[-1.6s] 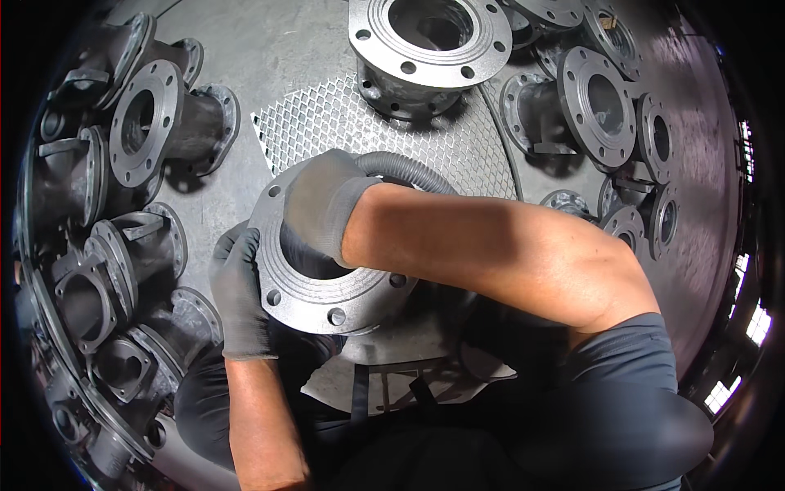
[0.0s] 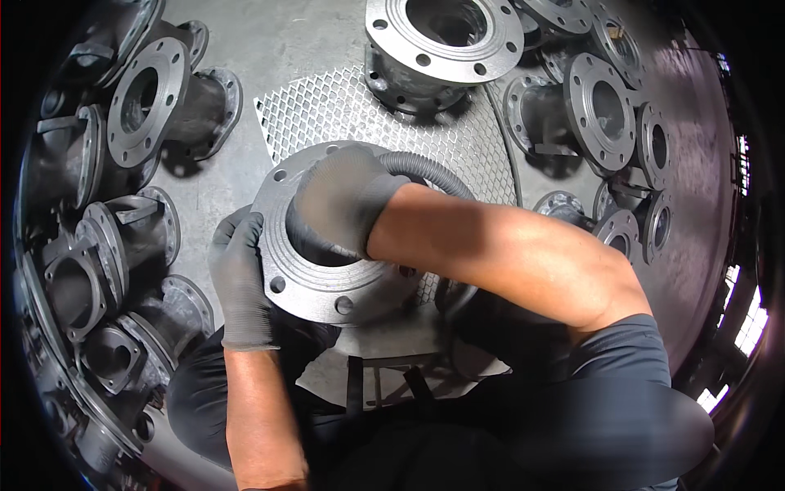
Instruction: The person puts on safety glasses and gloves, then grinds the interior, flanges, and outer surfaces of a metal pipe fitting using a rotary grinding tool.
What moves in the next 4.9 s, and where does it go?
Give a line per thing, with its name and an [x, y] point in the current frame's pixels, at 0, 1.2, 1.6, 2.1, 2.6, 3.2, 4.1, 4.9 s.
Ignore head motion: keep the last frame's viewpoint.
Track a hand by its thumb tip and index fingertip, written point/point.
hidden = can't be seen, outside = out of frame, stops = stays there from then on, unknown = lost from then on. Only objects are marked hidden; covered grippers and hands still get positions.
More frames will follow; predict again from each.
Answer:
grey flanged metal pipe fitting: [337, 270] [354, 247] [341, 310] [418, 299] [434, 309] [420, 313] [420, 316] [426, 321]
rotary grinding tool with hose: hidden [442, 170] [366, 271] [496, 222] [491, 343] [465, 343] [427, 341] [420, 338]
left hand: [255, 218]/[259, 212] [267, 240]/[271, 231] [254, 280]/[264, 271] [394, 277]/[371, 267] [396, 289]/[370, 274] [369, 306]/[360, 307] [374, 313]/[365, 312] [378, 321]/[370, 311]
right hand: [327, 215]/[326, 214] [425, 194]/[433, 194] [355, 290]/[362, 254] [470, 250]/[485, 246] [500, 359]/[489, 331] [444, 337]/[439, 333] [452, 355]/[445, 348] [443, 349]/[437, 345]

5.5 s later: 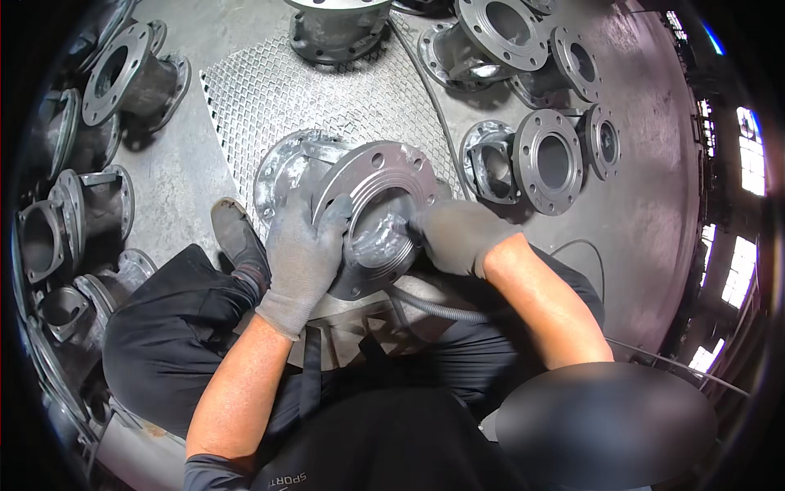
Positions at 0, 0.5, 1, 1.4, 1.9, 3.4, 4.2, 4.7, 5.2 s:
grey flanged metal pipe fitting: [356, 206] [357, 211] [350, 220] [298, 228] [285, 209] [252, 212] [236, 208] [237, 207] [263, 212]
rotary grinding tool with hose: [417, 231] [405, 238] [478, 197] [346, 205] [282, 217] [324, 183] [315, 180] [322, 195] [330, 211]
left hand: [343, 203]/[314, 181] [353, 204]/[328, 194] [332, 222]/[313, 202] [238, 221]/[220, 210] [250, 214]/[252, 208] [236, 201]/[234, 209] [263, 195]/[247, 201] [266, 193]/[251, 198] [239, 192]/[250, 198]
right hand: [433, 241]/[426, 234] [421, 254]/[417, 248] [456, 223]/[466, 188] [333, 241]/[348, 212] [280, 242]/[293, 239] [339, 194]/[342, 194] [326, 205]/[335, 195] [327, 221]/[339, 207] [346, 216]/[344, 205]

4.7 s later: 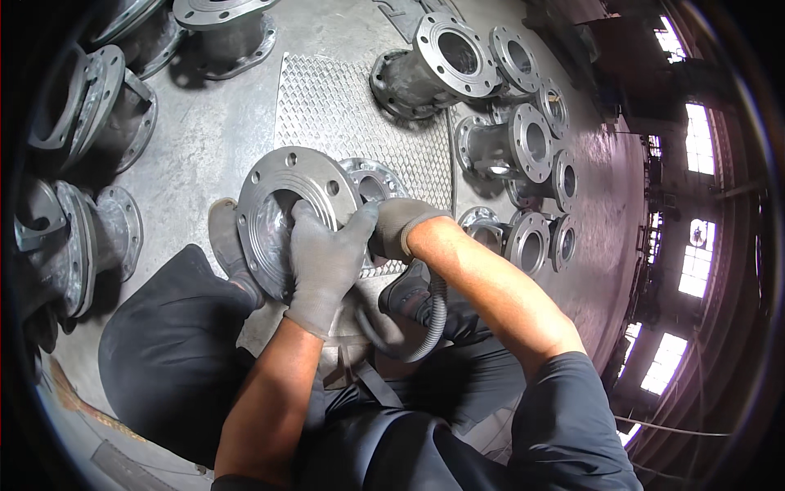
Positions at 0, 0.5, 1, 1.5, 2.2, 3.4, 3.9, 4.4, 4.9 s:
grey flanged metal pipe fitting: [321, 206] [342, 221] [322, 219] [329, 222] [324, 222] [325, 221] [335, 222] [318, 216] [326, 219]
rotary grinding tool with hose: [382, 227] [382, 242] [361, 248] [342, 259] [345, 254] [338, 252] [363, 305] [346, 295] [358, 294]
left hand: [371, 208]/[329, 203] [341, 195]/[321, 202] [284, 176]/[297, 201] [282, 165]/[302, 195] [272, 163]/[297, 196] [281, 164]/[298, 192] [287, 163]/[307, 189] [282, 172]/[278, 185] [284, 165]/[284, 180]
right hand: [382, 250]/[388, 241] [400, 251]/[392, 241] [381, 253]/[368, 235] [361, 258]/[345, 241] [365, 260]/[355, 245] [364, 254]/[347, 241] [372, 324]/[357, 284] [353, 313]/[341, 275] [368, 315]/[352, 280]

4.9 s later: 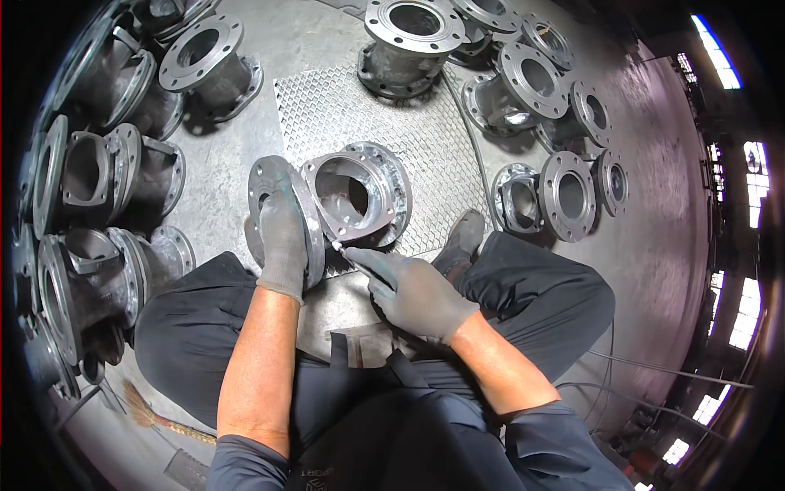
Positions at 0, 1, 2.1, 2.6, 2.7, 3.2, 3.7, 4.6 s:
grey flanged metal pipe fitting: [334, 205] [326, 219] [347, 242] [345, 247] [350, 247] [343, 252] [344, 247] [345, 243]
rotary grinding tool with hose: [361, 264] [348, 187] [374, 292] [362, 308] [362, 308] hidden hidden [389, 255]
left hand: [275, 168]/[292, 182] [279, 203]/[313, 212] [321, 274]/[330, 271] [303, 281]/[320, 271] [303, 281]/[324, 270] [291, 301]/[304, 283] [289, 294]/[305, 277] [313, 269]/[335, 259]
right hand: [373, 284]/[354, 252] [371, 201]/[355, 184] [386, 305]/[375, 289] [364, 340]/[359, 301] [367, 340]/[361, 304] [376, 342]/[358, 309] [378, 330]/[357, 305] [405, 272]/[382, 245]

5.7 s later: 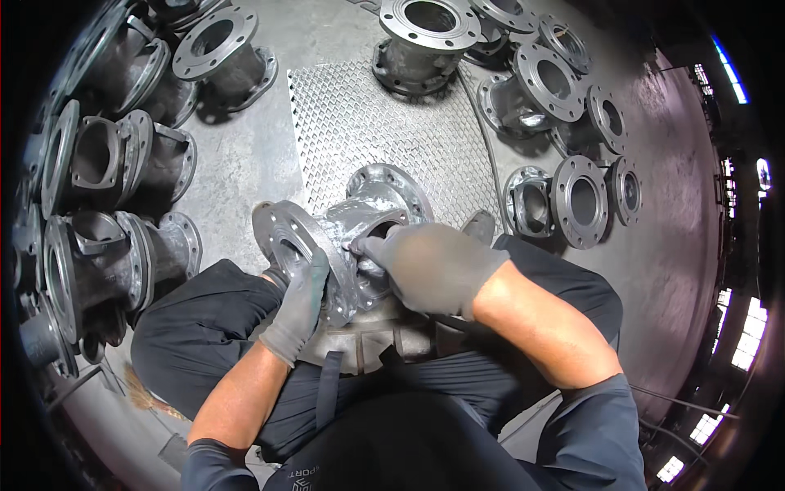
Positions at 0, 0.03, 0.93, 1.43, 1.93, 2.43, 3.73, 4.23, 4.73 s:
grey flanged metal pipe fitting: [343, 239] [343, 239] [346, 238] [354, 226] [356, 182] [352, 155] [352, 143] stops
rotary grinding tool with hose: [361, 250] [360, 252] [365, 266] [420, 211] [427, 182] [378, 118] [405, 133] [400, 135] [403, 139]
left hand: [318, 248]/[345, 257] [318, 248]/[346, 258] [320, 242]/[347, 256] [297, 195]/[322, 209] [317, 126]/[296, 152] [314, 98]/[300, 118] [334, 101]/[330, 105] [334, 110]/[329, 105] [338, 112]/[335, 106]
right hand: [401, 277]/[367, 248] [401, 278]/[367, 250] [384, 285]/[379, 269] [426, 230]/[413, 196] [439, 189]/[426, 172] [402, 121]/[389, 118] [422, 143]/[421, 142] [421, 147]/[419, 147] [423, 148]/[421, 149]

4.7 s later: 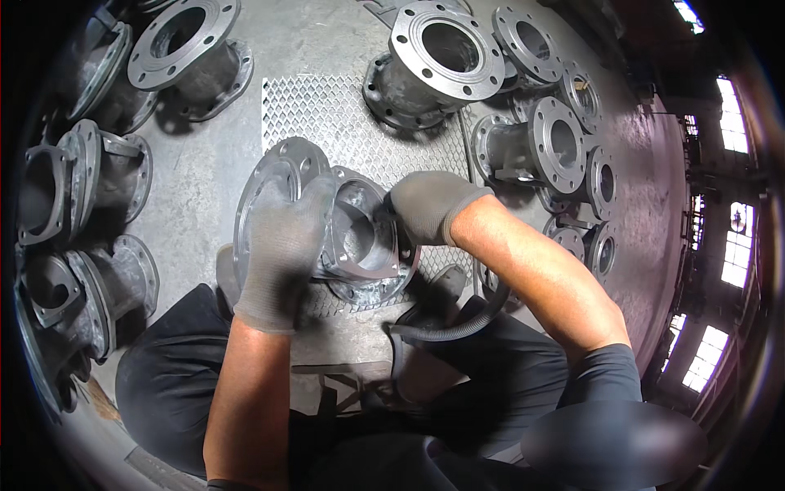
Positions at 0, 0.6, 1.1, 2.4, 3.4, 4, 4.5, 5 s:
grey flanged metal pipe fitting: [339, 227] [341, 234] [343, 237] [351, 239] [344, 248] [336, 243] stops
rotary grinding tool with hose: [392, 206] [406, 225] [400, 237] [439, 268] [397, 270] [405, 266] [405, 258] [403, 258]
left hand: [324, 183]/[319, 163] [327, 195]/[327, 181] [333, 194]/[315, 183] [318, 188]/[287, 172] [289, 213]/[270, 196] [278, 212]/[260, 195] [277, 197]/[274, 181] [271, 197]/[266, 179]
right hand: [414, 224]/[410, 219] [433, 230]/[417, 225] [424, 245]/[410, 242] [453, 275]/[441, 254] [391, 287]/[390, 256] [408, 280]/[405, 249] [417, 270]/[407, 252] [418, 272]/[404, 254]

